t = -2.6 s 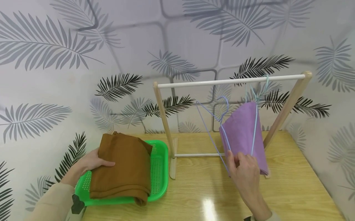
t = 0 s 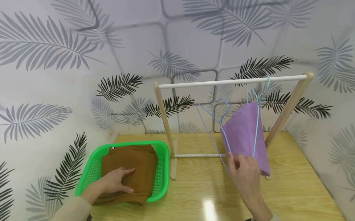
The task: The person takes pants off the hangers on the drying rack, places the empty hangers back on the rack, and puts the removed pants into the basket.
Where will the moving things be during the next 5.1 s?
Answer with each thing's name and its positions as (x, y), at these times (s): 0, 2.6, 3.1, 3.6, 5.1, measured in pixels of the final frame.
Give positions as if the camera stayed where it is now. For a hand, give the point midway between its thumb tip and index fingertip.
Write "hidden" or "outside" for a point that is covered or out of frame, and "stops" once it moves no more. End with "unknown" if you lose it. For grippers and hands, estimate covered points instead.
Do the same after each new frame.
brown folded pants: (130, 172) (131, 173) (132, 172) hidden (132, 180)
left hand: (139, 174) (123, 185) (122, 184) unknown

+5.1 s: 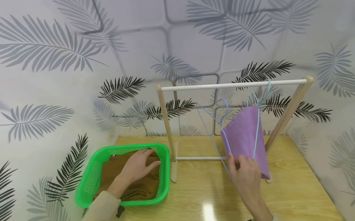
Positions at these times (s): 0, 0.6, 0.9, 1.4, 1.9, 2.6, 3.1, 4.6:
brown folded pants: (133, 182) (123, 173) stops
blue wire hanger: (216, 130) (216, 130) (216, 130) (215, 130) (215, 127) (209, 122) (209, 117) (207, 115)
left hand: (160, 152) (169, 139) (171, 134) (172, 131) stops
right hand: (228, 159) (228, 159) (228, 159) (229, 158) (227, 156) (224, 149) (223, 146) (221, 138)

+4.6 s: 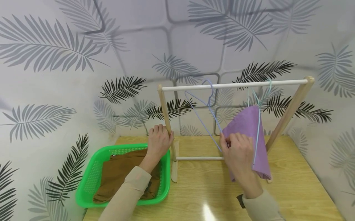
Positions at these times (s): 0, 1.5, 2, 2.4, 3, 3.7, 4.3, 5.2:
blue wire hanger: (207, 115) (208, 120) (211, 122) stops
purple folded pants: (247, 131) (247, 131) (247, 131) (247, 131) (247, 131) (247, 142) (250, 143) (251, 152)
right hand: (222, 138) (231, 134) (242, 130) (253, 128) (250, 134) (255, 137) (260, 139) (273, 140)

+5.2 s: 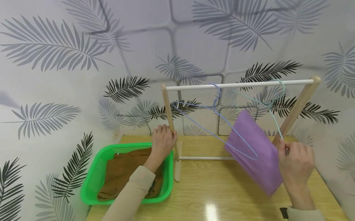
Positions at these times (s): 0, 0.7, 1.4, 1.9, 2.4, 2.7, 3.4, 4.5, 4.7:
purple folded pants: (255, 152) (261, 155) (269, 154) (267, 158) (264, 162) (261, 164) (257, 166) (251, 165) (251, 165)
mint green wire hanger: (265, 118) (266, 116) (270, 112) (270, 116) (270, 121) (269, 123) (268, 128) (262, 127) (262, 127)
left hand: (173, 131) (173, 130) (173, 130) (173, 130) (174, 132) (179, 137) (197, 149) (227, 157) (229, 157)
right hand: (277, 141) (282, 137) (291, 135) (291, 142) (288, 149) (286, 154) (280, 160) (273, 160) (272, 159)

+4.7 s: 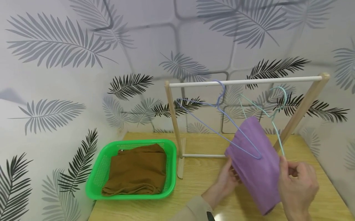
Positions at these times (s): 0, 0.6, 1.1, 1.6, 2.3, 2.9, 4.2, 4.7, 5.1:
purple folded pants: (255, 164) (252, 162) (251, 162) (249, 163) (248, 166) (247, 165) (242, 166) (240, 168) (237, 171)
left hand: (232, 155) (236, 153) (236, 154) (234, 154) (230, 153) (226, 154) (215, 155) stops

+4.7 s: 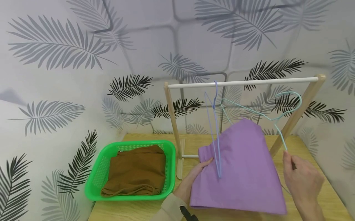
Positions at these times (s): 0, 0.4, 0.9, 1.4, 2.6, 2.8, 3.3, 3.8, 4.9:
purple folded pants: (239, 169) (236, 172) (233, 173) (209, 180) (202, 176) (202, 176) (201, 177) (199, 177) (194, 175)
mint green wire hanger: (266, 127) (266, 126) (268, 124) (273, 125) (269, 118) (267, 116) (259, 115) (257, 115) (256, 117)
left hand: (214, 157) (213, 156) (211, 156) (206, 159) (199, 153) (199, 154) (198, 153) (197, 154) (192, 153)
right hand: (281, 159) (280, 158) (282, 156) (284, 156) (280, 144) (277, 140) (271, 137) (268, 137) (267, 138)

